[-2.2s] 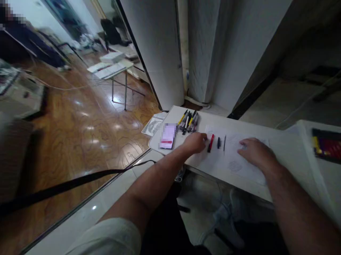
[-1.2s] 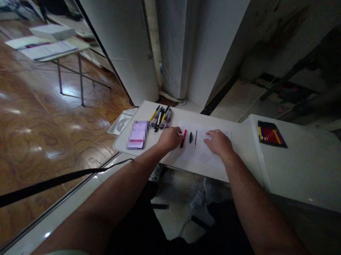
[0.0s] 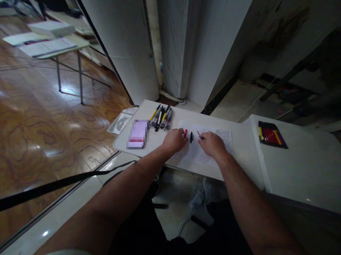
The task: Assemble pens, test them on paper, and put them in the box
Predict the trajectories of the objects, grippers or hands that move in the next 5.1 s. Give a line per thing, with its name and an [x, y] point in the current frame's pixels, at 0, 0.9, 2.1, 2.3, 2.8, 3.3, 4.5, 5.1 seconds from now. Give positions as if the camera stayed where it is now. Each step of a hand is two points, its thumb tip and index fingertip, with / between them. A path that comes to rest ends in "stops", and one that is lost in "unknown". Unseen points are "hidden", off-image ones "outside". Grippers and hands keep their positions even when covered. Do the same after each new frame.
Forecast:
red pen barrel: [185, 135] [184, 134] [184, 134] [182, 132] [184, 127] [187, 128] [188, 128] [190, 132]
thin ink refill: [200, 136] [200, 136] [201, 137] [202, 136] [206, 129] [210, 126] [210, 125] [211, 123]
left hand: [186, 138]/[183, 135] [184, 139]/[182, 136] [182, 138]/[181, 136] [183, 136]/[182, 133] [185, 129]/[183, 131] [189, 130]/[189, 129] [189, 131]/[190, 130] [191, 134]/[193, 137]
right hand: [199, 140]/[199, 138] [205, 138]/[203, 136] [204, 140]/[202, 137] [204, 139]/[202, 136] [206, 129]/[204, 131] [208, 125]/[209, 124] [209, 123]/[211, 125] [212, 121]/[213, 124]

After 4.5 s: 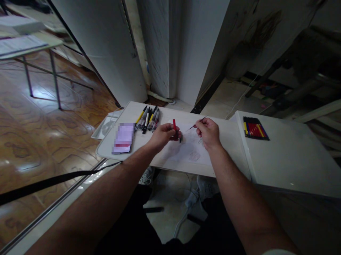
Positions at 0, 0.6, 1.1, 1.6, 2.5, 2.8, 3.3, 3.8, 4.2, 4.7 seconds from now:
red pen barrel: [175, 129] [178, 132] [178, 131] [178, 131] [181, 132] stops
thin ink refill: [197, 124] [198, 122] [198, 122] [197, 122] [194, 123] [193, 121] [190, 125] stops
left hand: [176, 131]/[178, 130] [178, 135]/[181, 137] [180, 133]/[181, 136] [179, 133]/[182, 135] [181, 135]/[181, 138] stops

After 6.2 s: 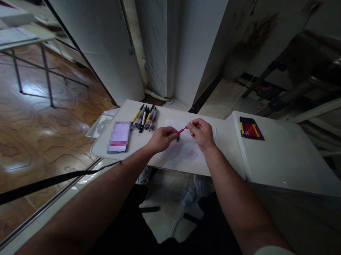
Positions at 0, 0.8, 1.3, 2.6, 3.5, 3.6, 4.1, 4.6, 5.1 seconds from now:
red pen barrel: [180, 132] [179, 132] [179, 132] [178, 132] [172, 131] [173, 131] [173, 132] [174, 133] [173, 130]
thin ink refill: [186, 127] [185, 128] [185, 128] [184, 129] [178, 124] [178, 125] [179, 126] [179, 126] [178, 123]
left hand: [178, 135]/[178, 138] [178, 135]/[177, 136] [178, 135]/[177, 135] [177, 136]/[177, 136] [172, 135]/[172, 135] [172, 136]/[172, 136] [172, 137]/[172, 137] [172, 137]/[173, 137] [173, 134]/[173, 134]
right hand: [187, 124]/[189, 126] [187, 124]/[190, 126] [188, 124]/[191, 126] [186, 125]/[188, 126] [181, 139]/[179, 135] [181, 139]/[179, 135] [181, 138]/[179, 136] [183, 139]/[181, 138] [184, 139]/[182, 135]

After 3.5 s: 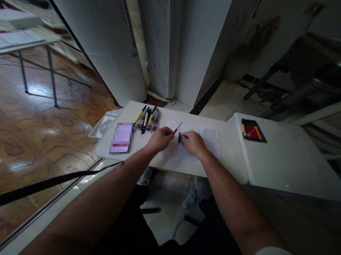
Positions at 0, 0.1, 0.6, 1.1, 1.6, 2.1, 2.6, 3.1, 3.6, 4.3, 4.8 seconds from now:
thin ink refill: [180, 125] [180, 126] [180, 128] [181, 128] [180, 124] [182, 126] [185, 129] stops
right hand: [183, 140]/[180, 136] [182, 140]/[180, 136] [182, 140]/[180, 137] [185, 140]/[183, 139] [186, 140]/[183, 136] [193, 126]/[192, 124] [195, 124]/[196, 122] [194, 124]/[195, 122] [193, 124]/[193, 122] stops

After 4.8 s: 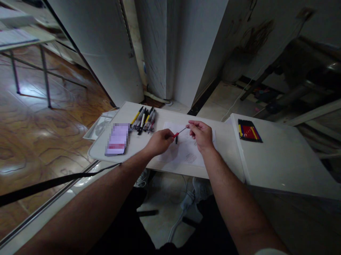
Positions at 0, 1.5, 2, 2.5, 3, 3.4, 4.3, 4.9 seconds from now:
red pen barrel: [175, 136] [176, 136] [171, 131] [168, 133] [168, 133] [169, 132] stops
thin ink refill: [182, 130] [182, 131] [176, 122] [172, 118] [170, 117] [169, 117] [170, 118] [171, 118]
black pen grip section: [176, 140] [176, 140] [176, 140] [178, 138] stops
left hand: [173, 139]/[174, 139] [175, 139]/[175, 139] [172, 134]/[172, 134] [170, 132]/[171, 133] [171, 131]/[170, 132] stops
right hand: [190, 125]/[189, 122] [185, 127]/[185, 128] [183, 131]/[183, 129] [182, 138]/[177, 139] [181, 139]/[182, 138] stops

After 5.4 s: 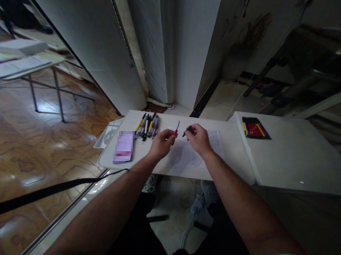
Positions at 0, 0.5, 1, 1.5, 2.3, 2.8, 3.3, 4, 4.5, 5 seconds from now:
black pen grip section: [186, 132] [184, 131] [184, 131] [184, 131] [191, 132] [189, 134] [190, 134] stops

